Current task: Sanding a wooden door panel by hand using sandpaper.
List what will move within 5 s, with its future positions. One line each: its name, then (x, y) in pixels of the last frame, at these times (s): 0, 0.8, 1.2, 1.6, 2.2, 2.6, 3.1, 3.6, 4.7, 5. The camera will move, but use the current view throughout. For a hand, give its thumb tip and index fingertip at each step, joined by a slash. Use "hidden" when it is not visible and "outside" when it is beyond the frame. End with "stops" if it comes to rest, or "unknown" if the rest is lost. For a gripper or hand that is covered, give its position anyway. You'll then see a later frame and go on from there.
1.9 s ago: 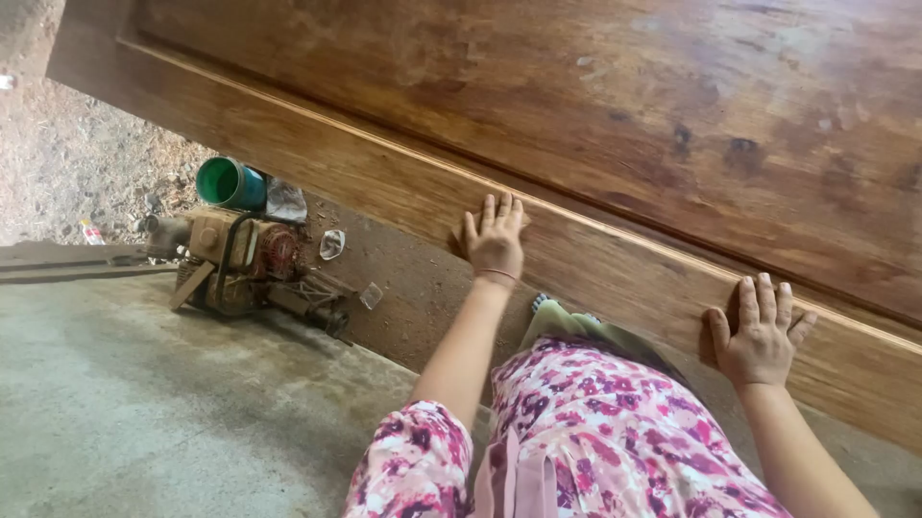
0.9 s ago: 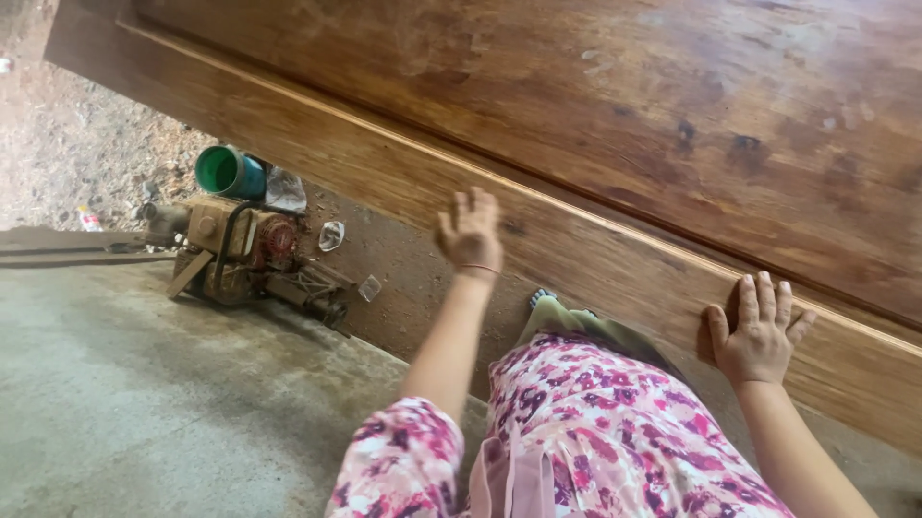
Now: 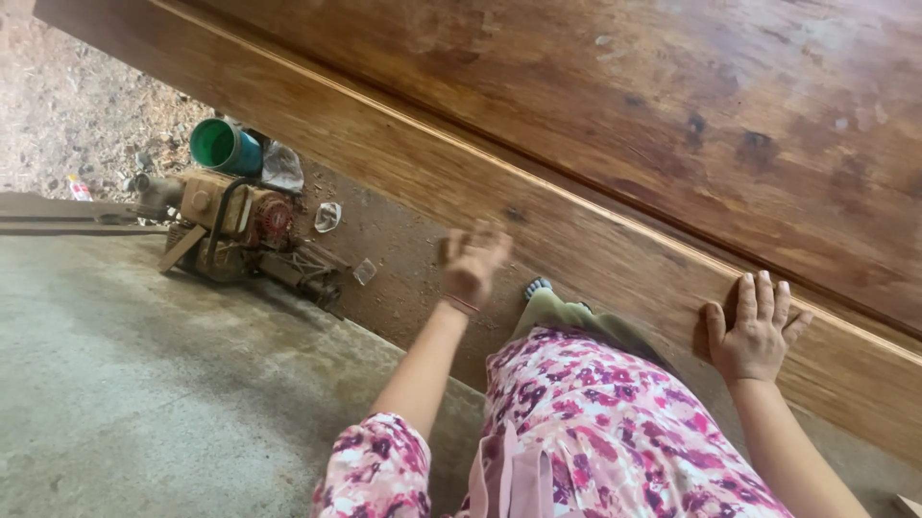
folded brown sandpaper: (461, 250) (453, 239) (350, 182) (295, 157) (273, 134) (342, 139) (368, 143) (364, 111) (369, 92) (383, 96)
left hand: (489, 248)/(505, 232) (406, 184)/(412, 187) (368, 168)/(369, 154) (327, 144)/(331, 130) (312, 123)/(317, 114) (380, 138)/(393, 123) (398, 131)/(408, 125) (405, 125)/(417, 122) (406, 107)/(416, 108) (413, 115)/(421, 119)
right hand: (710, 305)/(748, 277) (704, 277)/(751, 262) (617, 218)/(666, 218) (610, 211)/(657, 216) stops

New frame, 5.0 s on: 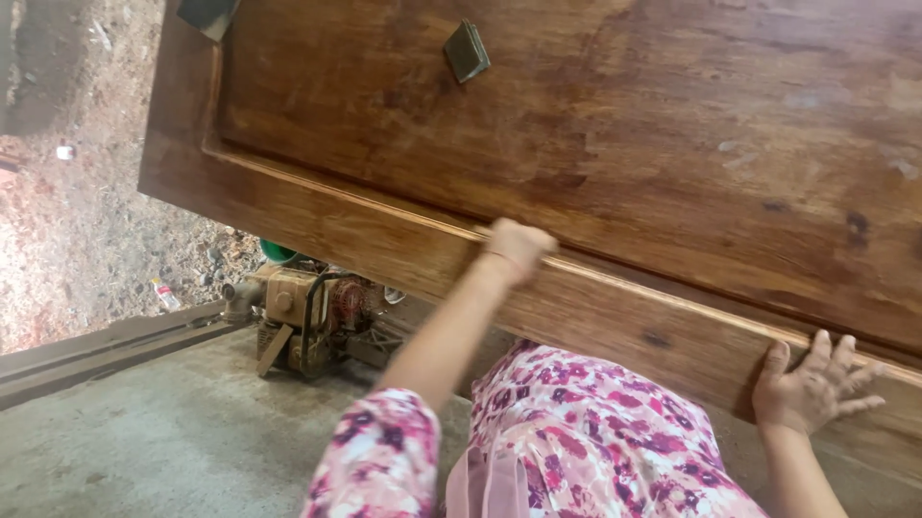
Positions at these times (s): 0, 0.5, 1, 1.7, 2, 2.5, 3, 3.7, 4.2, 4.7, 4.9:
folded brown sandpaper: (493, 237) (425, 259) (341, 252) (334, 233) (280, 214) (290, 216) (275, 217) (314, 240) (335, 244) (362, 258) (283, 235)
left hand: (527, 251)/(535, 252) (466, 235)/(466, 234) (385, 237)/(377, 211) (357, 224)/(359, 206) (311, 215)/(317, 189) (318, 218)/(325, 198) (308, 215)/(307, 189) (307, 248)/(284, 223) (382, 422)/(388, 425) (373, 420)/(383, 420) (354, 416)/(363, 416)
right hand: (781, 342)/(826, 333) (786, 344)/(824, 338) (746, 322)/(802, 320) (545, 270)/(599, 251) (542, 272)/(599, 257) (543, 273)/(598, 260) (544, 273)/(596, 259) (458, 254)/(441, 221) (344, 277)/(328, 252) (370, 291)/(351, 253) (297, 272)/(276, 237)

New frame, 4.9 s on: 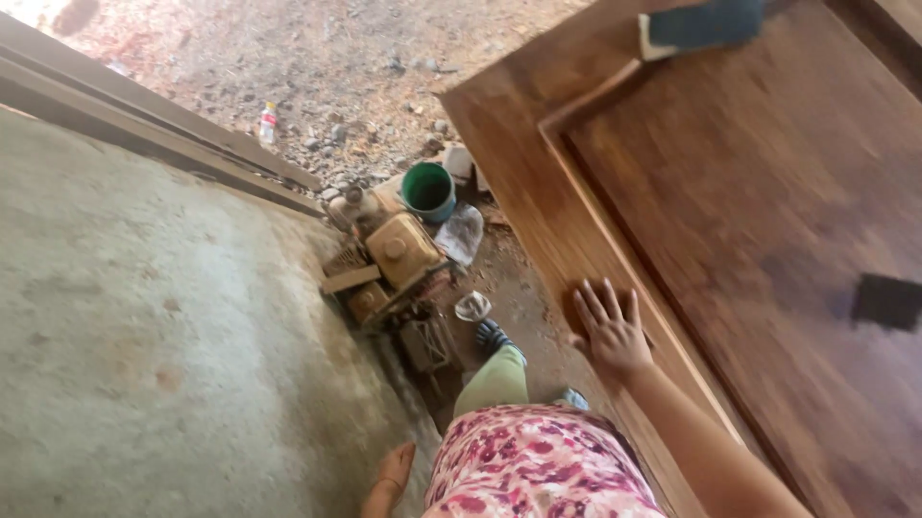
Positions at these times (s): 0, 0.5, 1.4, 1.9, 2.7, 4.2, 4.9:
folded brown sandpaper: (604, 307) (533, 192) (560, 198) (644, 345) (678, 385) (642, 300) (660, 333)
left hand: (416, 438)/(415, 437) (379, 366)/(376, 362) (403, 403)/(395, 396) (397, 443)/(392, 441) (401, 418)/(394, 411) (406, 396)/(401, 386) (403, 404)/(404, 400)
right hand: (567, 336)/(579, 290) (501, 208)/(514, 172) (526, 224)/(538, 188) (609, 370)/(626, 324) (636, 398)/(658, 355) (631, 303)/(653, 291) (643, 336)/(672, 310)

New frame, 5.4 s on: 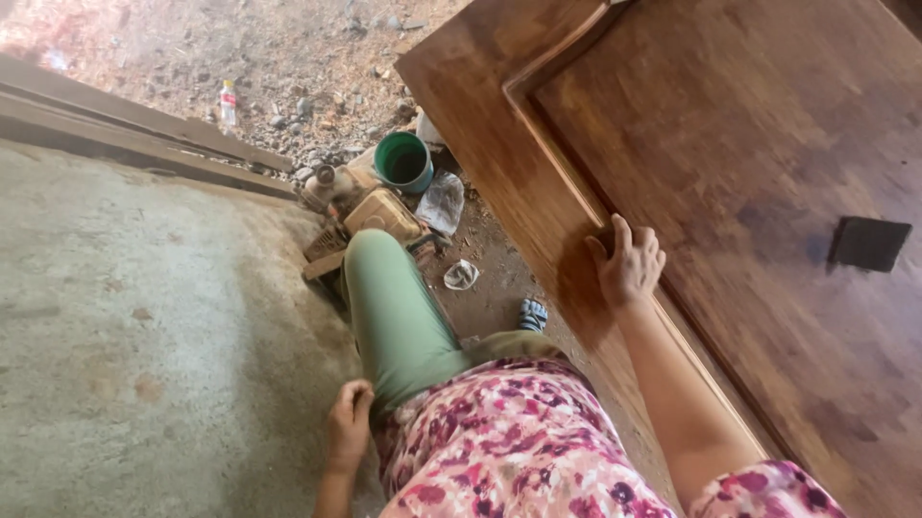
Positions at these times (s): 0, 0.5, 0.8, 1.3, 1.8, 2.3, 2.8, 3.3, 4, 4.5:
folded brown sandpaper: (611, 242) (675, 334) (662, 316) (638, 292) (582, 207) (631, 255) (549, 148) (516, 113) (495, 115) (524, 153)
left hand: (369, 390)/(363, 392) (404, 348)/(408, 348) (404, 365)/(405, 366) (445, 376)/(448, 378) (428, 484)/(433, 488) (356, 386)/(332, 372) (358, 367)/(331, 347) (358, 392)/(335, 373) (363, 402)/(342, 385) (357, 396)/(333, 382)
right hand: (589, 241)/(618, 215) (654, 334)/(688, 312) (646, 314)/(677, 292) (621, 290)/(651, 266) (564, 212)/(589, 185) (612, 252)/(644, 228) (530, 152)/(557, 124) (497, 115)/(523, 93) (480, 121)/(478, 103) (502, 166)/(498, 145)

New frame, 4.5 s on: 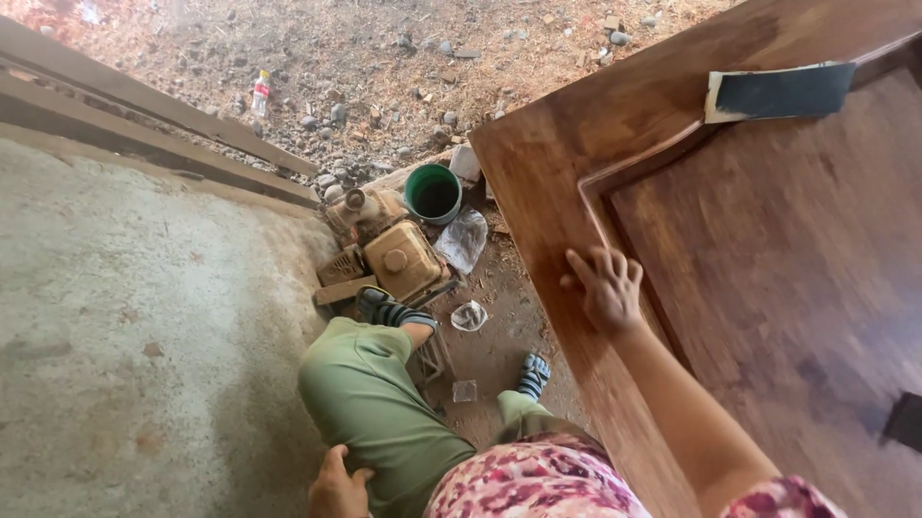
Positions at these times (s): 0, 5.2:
folded brown sandpaper: (595, 269) (523, 182)
right hand: (569, 276)/(569, 253) (506, 189)/(509, 184)

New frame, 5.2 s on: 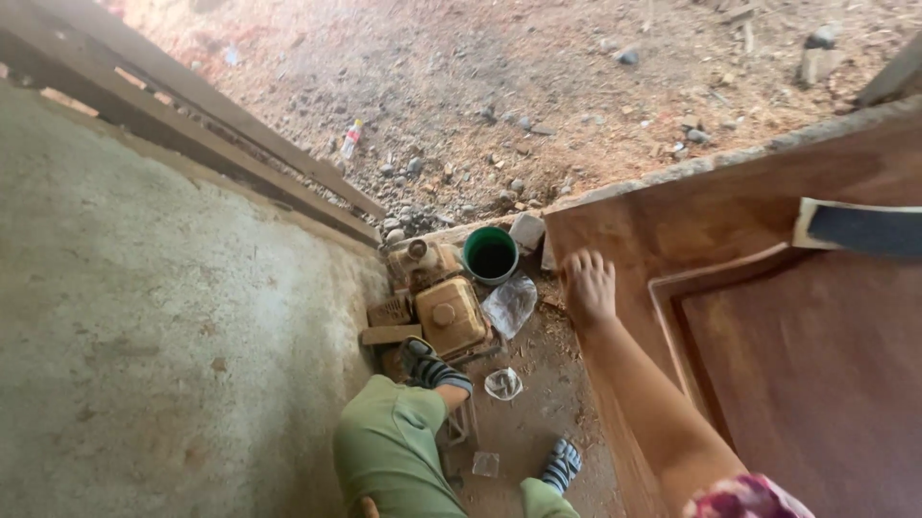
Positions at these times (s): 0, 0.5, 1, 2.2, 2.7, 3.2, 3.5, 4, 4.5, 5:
folded brown sandpaper: (581, 268) (647, 460) (573, 297) (616, 404) (632, 424) (639, 392) (693, 492) (637, 290) (676, 481) (619, 406)
right hand: (563, 272)/(567, 267) (630, 457)/(629, 450) (554, 297)/(562, 296) (602, 402)/(601, 396) (622, 423)/(623, 415) (629, 393)/(632, 381) (678, 486)/(683, 473) (629, 289)/(627, 284) (650, 469)/(662, 466) (597, 408)/(606, 399)

